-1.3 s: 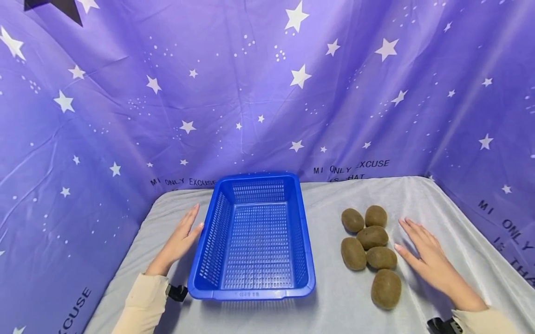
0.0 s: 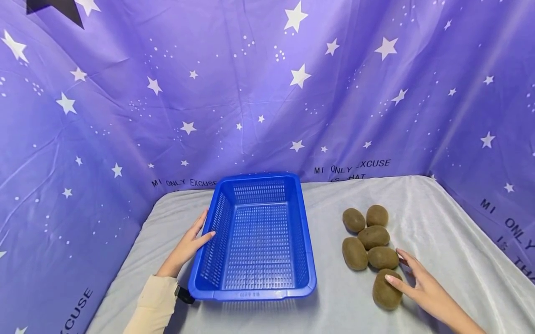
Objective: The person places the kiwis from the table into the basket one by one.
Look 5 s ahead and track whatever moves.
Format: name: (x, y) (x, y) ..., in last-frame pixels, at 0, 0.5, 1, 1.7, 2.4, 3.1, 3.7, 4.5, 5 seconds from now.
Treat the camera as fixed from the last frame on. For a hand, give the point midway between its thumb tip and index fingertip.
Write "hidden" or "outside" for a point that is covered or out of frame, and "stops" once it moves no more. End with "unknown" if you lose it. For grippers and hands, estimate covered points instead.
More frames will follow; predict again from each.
brown kiwi: (387, 289) (387, 289) (389, 289) (387, 290) (378, 282) (358, 255) (352, 243) (335, 229) (321, 223)
right hand: (399, 263) (400, 269) (400, 281) (394, 282) (383, 274) (367, 250) (358, 236) (342, 224) (328, 219)

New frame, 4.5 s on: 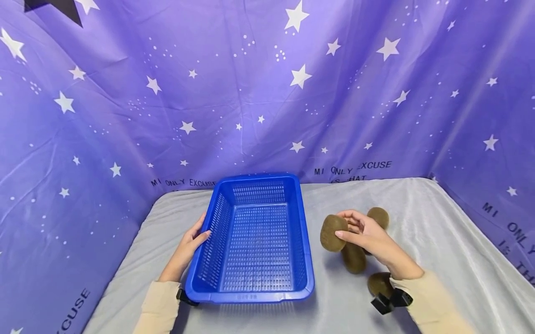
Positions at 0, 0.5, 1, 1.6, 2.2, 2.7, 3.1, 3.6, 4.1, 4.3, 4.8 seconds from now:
brown kiwi: (334, 233) (320, 227) (309, 224) (298, 225) (293, 229) (285, 238) (279, 237) stops
right hand: (341, 226) (327, 221) (316, 218) (306, 218) (298, 221) (296, 223) (303, 226) (332, 244) (373, 260) (386, 264) (396, 274)

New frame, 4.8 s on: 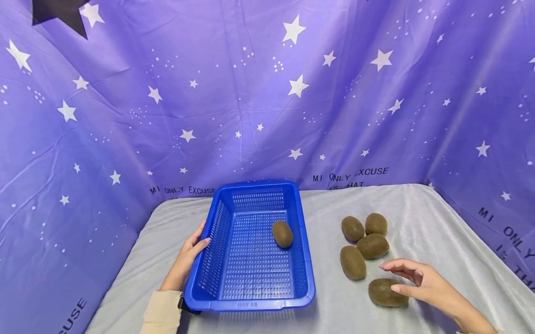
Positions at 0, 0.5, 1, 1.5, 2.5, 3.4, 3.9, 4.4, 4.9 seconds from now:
brown kiwi: (388, 293) (388, 293) (388, 293) (388, 293) (377, 273) (350, 254) (337, 248) (324, 240) (310, 237)
right hand: (395, 278) (395, 283) (393, 290) (393, 292) (381, 270) (354, 249) (339, 242) (326, 237) (311, 234)

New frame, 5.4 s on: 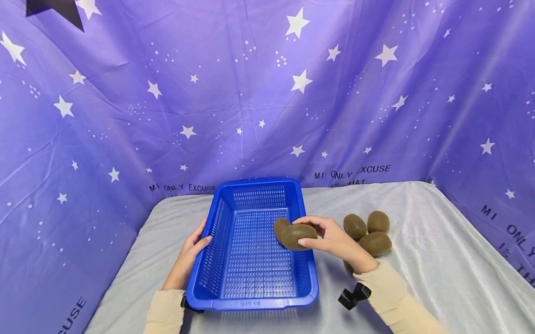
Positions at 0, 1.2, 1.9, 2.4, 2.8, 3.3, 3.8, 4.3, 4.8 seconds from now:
brown kiwi: (298, 237) (233, 241) stops
right hand: (299, 235) (289, 237) (310, 241) (332, 239) (350, 242) (373, 238) (387, 234) (388, 236) (389, 238)

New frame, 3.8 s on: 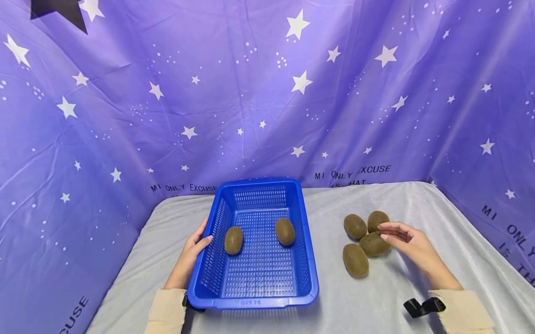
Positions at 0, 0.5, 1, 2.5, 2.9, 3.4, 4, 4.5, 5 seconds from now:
brown kiwi: (374, 244) (374, 244) (375, 244) (374, 245) (376, 240) (377, 236) (365, 233) (350, 228) (330, 224)
right hand: (387, 233) (388, 236) (389, 238) (384, 241) (387, 237) (387, 234) (376, 230) (361, 225) (340, 219)

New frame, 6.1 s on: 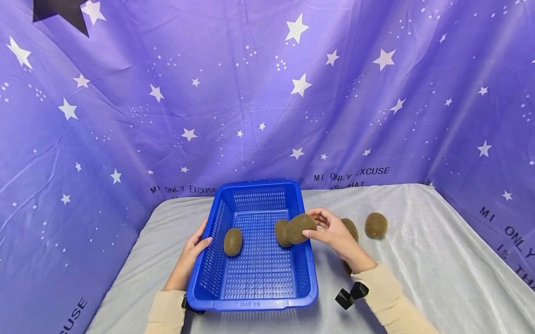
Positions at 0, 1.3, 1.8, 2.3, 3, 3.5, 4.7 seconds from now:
brown kiwi: (301, 228) (249, 282) stops
right hand: (309, 225) (304, 230) (317, 237) (332, 243) (351, 243) (356, 245) (358, 260)

